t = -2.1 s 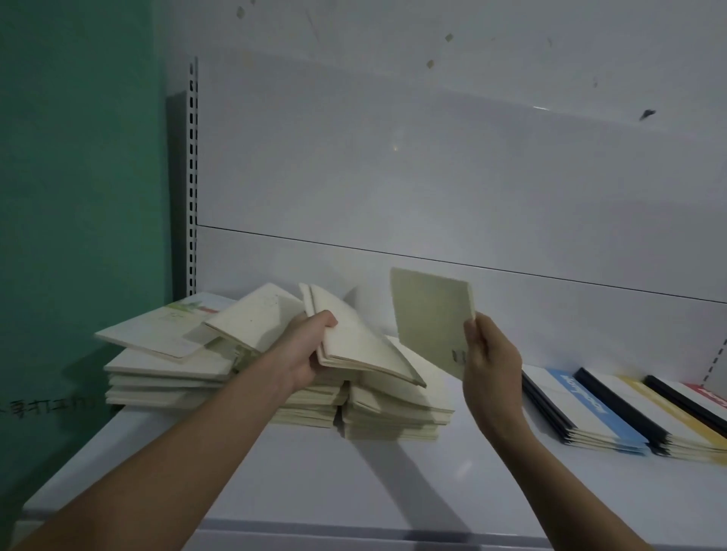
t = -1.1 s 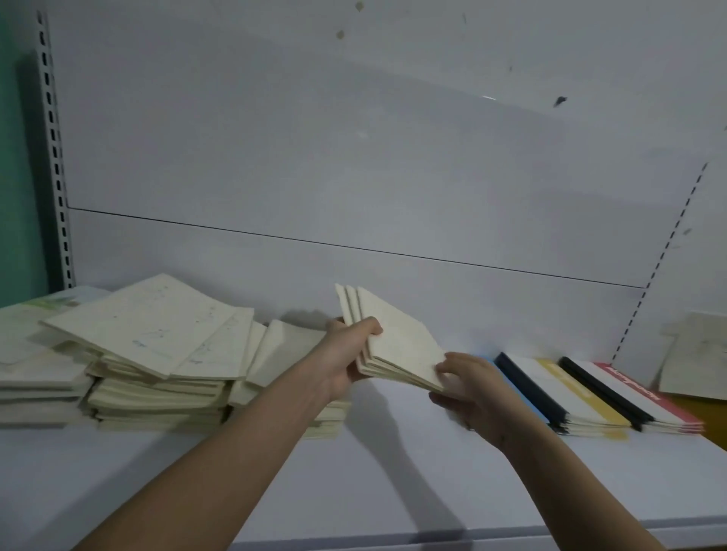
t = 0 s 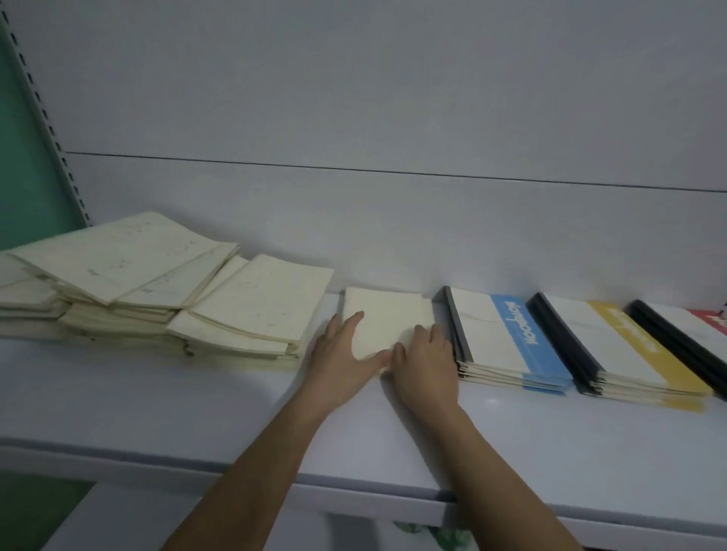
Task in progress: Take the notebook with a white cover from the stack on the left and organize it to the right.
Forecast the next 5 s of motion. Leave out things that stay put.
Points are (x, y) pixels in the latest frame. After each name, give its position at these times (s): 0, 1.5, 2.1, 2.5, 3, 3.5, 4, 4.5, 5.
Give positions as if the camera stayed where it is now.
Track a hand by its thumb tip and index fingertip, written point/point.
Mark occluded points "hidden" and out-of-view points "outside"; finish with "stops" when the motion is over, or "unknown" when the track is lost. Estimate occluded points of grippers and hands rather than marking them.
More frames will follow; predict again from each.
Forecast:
cream-white notebook: (389, 324) (353, 334) stops
cream-white notebook: (267, 295) (267, 295) (223, 282) (177, 253) (151, 251) (209, 294) (96, 251) (110, 223) (210, 233)
cream-white notebook: hidden hidden hidden (206, 317) (226, 288) (185, 258) (154, 254) (163, 239) (207, 243)
cream-white notebook: hidden hidden hidden hidden hidden (20, 340) (20, 340) (124, 274) (125, 246)
left hand: (387, 349)/(360, 311) (160, 291)/(179, 287) (164, 255)/(202, 279) (115, 258)/(131, 239) (93, 254)/(103, 228) (165, 241)/(198, 252) (124, 260)/(128, 240) (128, 241)/(140, 222) (212, 231)/(234, 236)
right hand: (404, 343)/(414, 339) (184, 340)/(235, 316) (198, 312)/(179, 282) (184, 357)/(227, 277) (235, 312)/(224, 307) (211, 292)/(184, 261) (234, 295)/(237, 304) (280, 272)/(281, 297) (228, 290)/(219, 254)

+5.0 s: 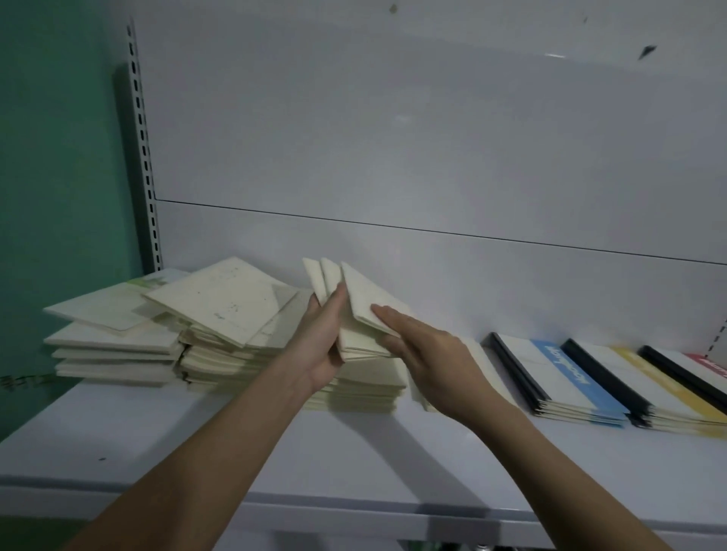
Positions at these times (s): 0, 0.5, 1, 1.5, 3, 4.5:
cream-white notebook: (316, 282) (391, 311) hidden hidden hidden hidden
cream-white notebook: (338, 293) (410, 316) hidden hidden hidden hidden
cream-white notebook: (375, 302) (482, 341) (480, 362) (468, 372) stops
cream-white notebook: hidden (330, 344) (330, 344) (330, 344) (376, 387) (257, 370)
cream-white notebook: hidden hidden hidden hidden (339, 336) (388, 321)
left hand: (352, 284)/(356, 287) (438, 336)/(422, 330) (439, 349)/(435, 353) (428, 310)/(423, 302) (338, 383)/(352, 385) (268, 385)/(254, 338)
right hand: (386, 336)/(372, 305) (491, 367)/(492, 358) (490, 376)/(487, 361) (483, 330)/(467, 321) (334, 454)/(333, 403) (416, 311)/(407, 338)

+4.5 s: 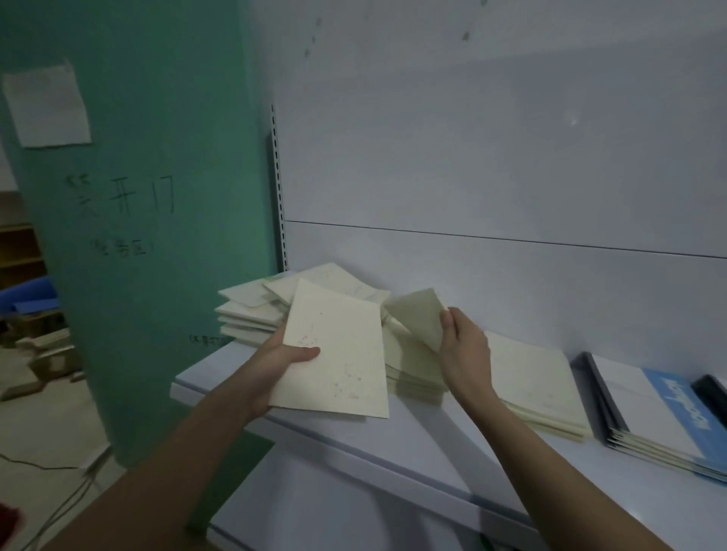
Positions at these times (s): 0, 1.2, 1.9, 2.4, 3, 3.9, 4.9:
cream-white notebook: (334, 350) (322, 285) (355, 286) (394, 287) (473, 334) hidden hidden
cream-white notebook: (418, 316) (324, 302) (316, 305) (366, 280) (480, 329) hidden hidden
cream-white notebook: hidden (401, 338) (355, 297) (413, 309) (524, 353) (515, 365) (515, 365)
cream-white notebook: hidden hidden hidden hidden (406, 342) (406, 342) (416, 353)
left hand: (319, 351)/(316, 318) (303, 294)/(311, 282) (325, 299)/(335, 285) (384, 303)/(381, 292) (487, 355)/(483, 342) (453, 348)/(467, 340) (334, 373)/(345, 370)
right hand: (448, 310)/(438, 333) (369, 366)/(389, 360) (328, 324)/(329, 301) (437, 315)/(456, 309) (560, 371)/(559, 352) (538, 345)/(522, 338) (384, 385)/(384, 370)

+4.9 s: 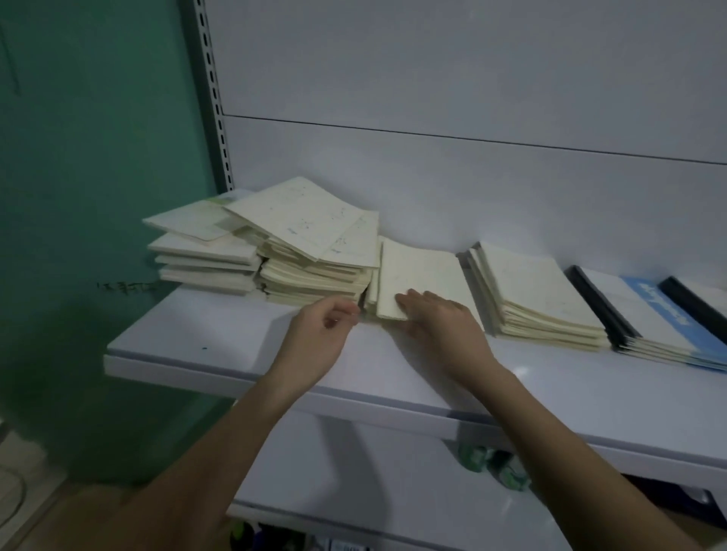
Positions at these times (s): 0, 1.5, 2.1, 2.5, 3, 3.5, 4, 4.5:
cream-white notebook: (423, 282) (346, 254) (372, 264) (312, 217) (287, 219) (298, 227) (351, 200) (443, 213)
cream-white notebook: hidden (428, 272) (396, 213) (365, 226) (342, 232) (346, 249) (368, 197) (473, 210)
cream-white notebook: hidden hidden hidden (402, 267) (402, 267) (412, 225) (430, 220) (541, 249)
left hand: (348, 316)/(361, 311) (328, 258)/(337, 239) (377, 205)/(394, 227) (350, 215)/(356, 212) (322, 221)/(326, 213) (323, 233)/(331, 221) (402, 209)/(412, 216) (511, 245)/(492, 236)
right hand: (405, 322)/(399, 304) (401, 313)/(405, 289) (409, 247)/(397, 210) (432, 222)/(409, 214) (396, 318)/(401, 296) (467, 238)/(445, 236) (412, 288)/(402, 245) (568, 273)/(555, 269)

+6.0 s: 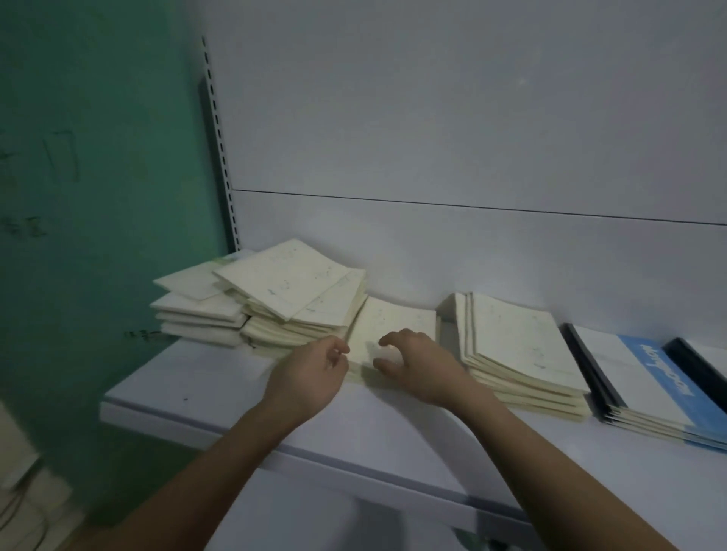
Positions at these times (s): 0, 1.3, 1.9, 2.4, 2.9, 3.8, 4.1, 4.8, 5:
cream-white notebook: (392, 329) (367, 368) (280, 319) (267, 308) (268, 312) (223, 291) (216, 293) (244, 279) (261, 270)
cream-white notebook: hidden hidden (392, 331) (392, 331) (386, 324) (305, 300) (296, 303) (316, 307) (319, 299)
cream-white notebook: hidden hidden hidden hidden (317, 354) (317, 354) (317, 354) (332, 297) (325, 289)
left hand: (342, 354)/(350, 351) (368, 371)/(383, 337) (278, 332)/(281, 296) (267, 323)/(273, 290) (273, 326)/(278, 293) (270, 303)/(269, 277) (263, 308)/(262, 281) (286, 303)/(289, 278) (304, 291)/(310, 271)
right hand: (374, 358)/(379, 341) (423, 348)/(415, 337) (358, 374)/(373, 363) (355, 366)/(372, 347) (393, 322)/(383, 331) (381, 339)/(393, 319) (365, 379)/(380, 367) (399, 306)/(388, 294) (374, 347)/(361, 316)

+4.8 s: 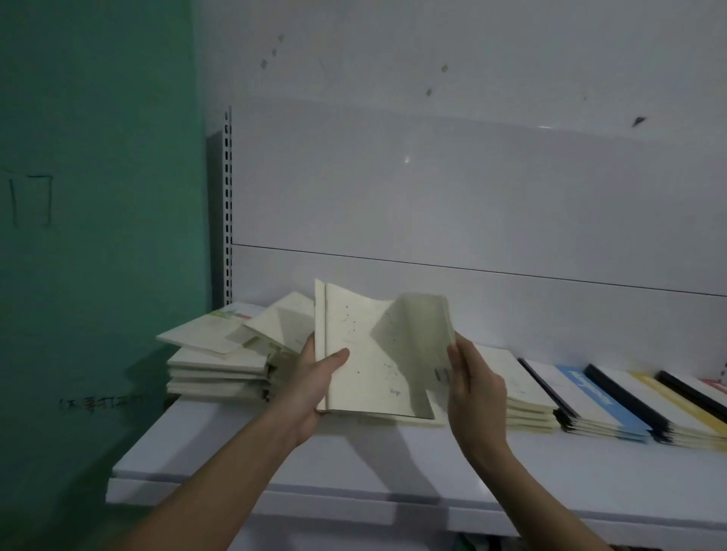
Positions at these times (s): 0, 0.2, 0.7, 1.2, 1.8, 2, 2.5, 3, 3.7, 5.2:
cream-white notebook: (320, 329) (337, 321) (402, 313) (468, 320) (462, 353) (470, 357) hidden hidden hidden hidden
cream-white notebook: (369, 352) (375, 345) (419, 317) (483, 322) (477, 353) (477, 357) hidden hidden hidden hidden
cream-white notebook: (427, 341) (426, 335) (489, 348) (532, 348) (514, 364) stops
cream-white notebook: hidden (407, 392) (407, 392) (407, 392) (407, 392) (407, 392) (407, 392) (407, 392) (415, 396) (337, 353)
left hand: (348, 349)/(344, 328) (367, 338)/(366, 321) (444, 348)/(430, 327) (500, 347)/(473, 334) (466, 343)/(438, 331) (463, 330)/(451, 317) (374, 397)/(379, 393) (358, 399)/(364, 395) (401, 391)/(407, 399) (318, 352)/(315, 328)
right hand: (456, 347)/(439, 338) (442, 380)/(428, 356) (519, 366)/(495, 356) (548, 363)/(538, 359) (532, 357)/(529, 350) (531, 325)/(517, 314) (384, 410)/(391, 375) (387, 412)/(400, 415) (430, 407)/(427, 420) (440, 354)/(429, 358)

